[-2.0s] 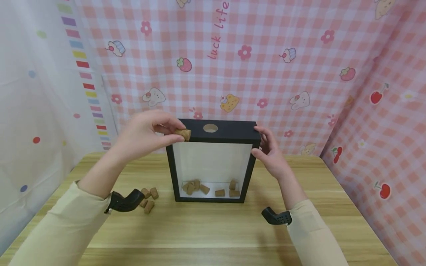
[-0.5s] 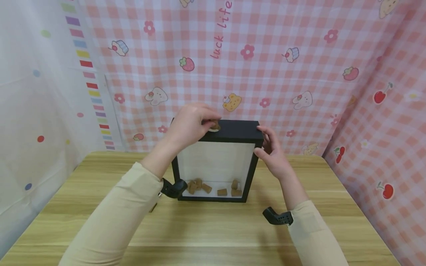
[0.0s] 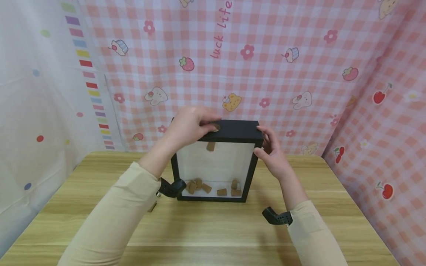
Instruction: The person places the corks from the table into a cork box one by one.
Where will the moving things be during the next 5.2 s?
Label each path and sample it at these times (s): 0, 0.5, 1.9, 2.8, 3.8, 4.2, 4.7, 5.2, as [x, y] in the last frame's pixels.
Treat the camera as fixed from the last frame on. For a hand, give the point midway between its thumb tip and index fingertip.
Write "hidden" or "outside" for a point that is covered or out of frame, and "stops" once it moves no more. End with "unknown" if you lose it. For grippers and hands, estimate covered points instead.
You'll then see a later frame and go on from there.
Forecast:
brown cork: [148, 192] [148, 192] [148, 192] [148, 192] [147, 192] [145, 186] [141, 162] [141, 137]
left hand: [218, 123] [198, 119] [150, 169] [150, 185] [148, 187] [145, 182] [141, 161] [139, 137]

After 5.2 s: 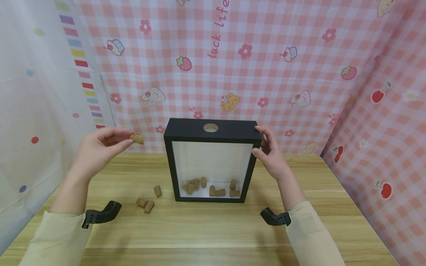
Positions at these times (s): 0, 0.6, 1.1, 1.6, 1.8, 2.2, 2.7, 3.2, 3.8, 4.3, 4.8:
brown cork: [137, 138] [169, 117] [204, 121] [211, 123] [213, 128] [205, 179] hidden hidden hidden hidden hidden
left hand: [136, 138] [165, 116] [200, 118] [211, 119] [213, 124] [208, 123] [175, 116] [151, 136] [143, 173] [146, 193] [147, 198]

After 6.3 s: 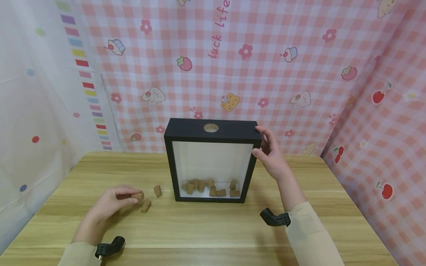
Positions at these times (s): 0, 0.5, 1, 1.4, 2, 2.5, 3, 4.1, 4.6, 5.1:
brown cork: [138, 197] [138, 171] [145, 139] [169, 130] [201, 126] [210, 119] [211, 128] hidden hidden hidden
left hand: [142, 194] [141, 169] [146, 140] [170, 130] [200, 124] [210, 116] [211, 120] [170, 119] [151, 140] [147, 166]

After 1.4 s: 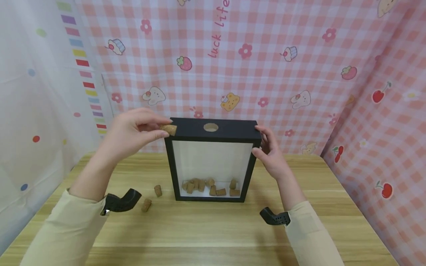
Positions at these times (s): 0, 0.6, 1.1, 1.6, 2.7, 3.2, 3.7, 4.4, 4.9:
brown cork: [169, 129] [201, 125] [209, 118] [211, 128] hidden hidden hidden hidden hidden
left hand: [170, 129] [200, 124] [209, 116] [211, 120] [170, 118] [151, 140] [148, 165] [151, 194] [152, 199]

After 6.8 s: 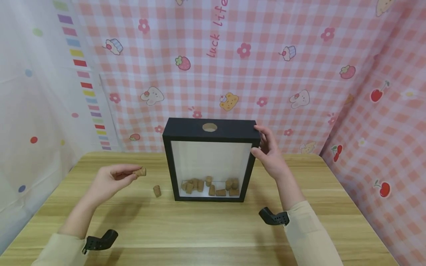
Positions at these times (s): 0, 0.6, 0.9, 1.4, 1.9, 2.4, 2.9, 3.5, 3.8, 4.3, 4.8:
brown cork: [140, 172] [142, 140] [153, 125] [187, 122] [208, 121] [193, 179] stops
left hand: [141, 170] [143, 141] [153, 127] [185, 122] [205, 120] [208, 120] [185, 115] [157, 131] [150, 146] [154, 170] [161, 183]

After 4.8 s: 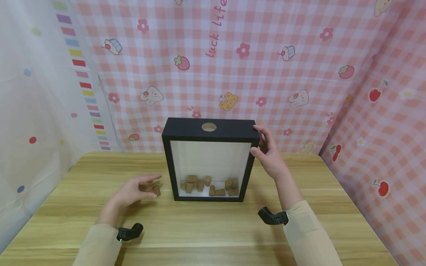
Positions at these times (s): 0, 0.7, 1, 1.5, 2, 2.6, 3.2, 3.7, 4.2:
brown cork: [156, 191] [153, 193] [152, 192] [150, 189] [143, 165] [144, 124] [181, 111] [208, 118] [210, 127]
left hand: [160, 183] [160, 190] [158, 190] [154, 186] [146, 164] [148, 126] [183, 114] [209, 121] [213, 123]

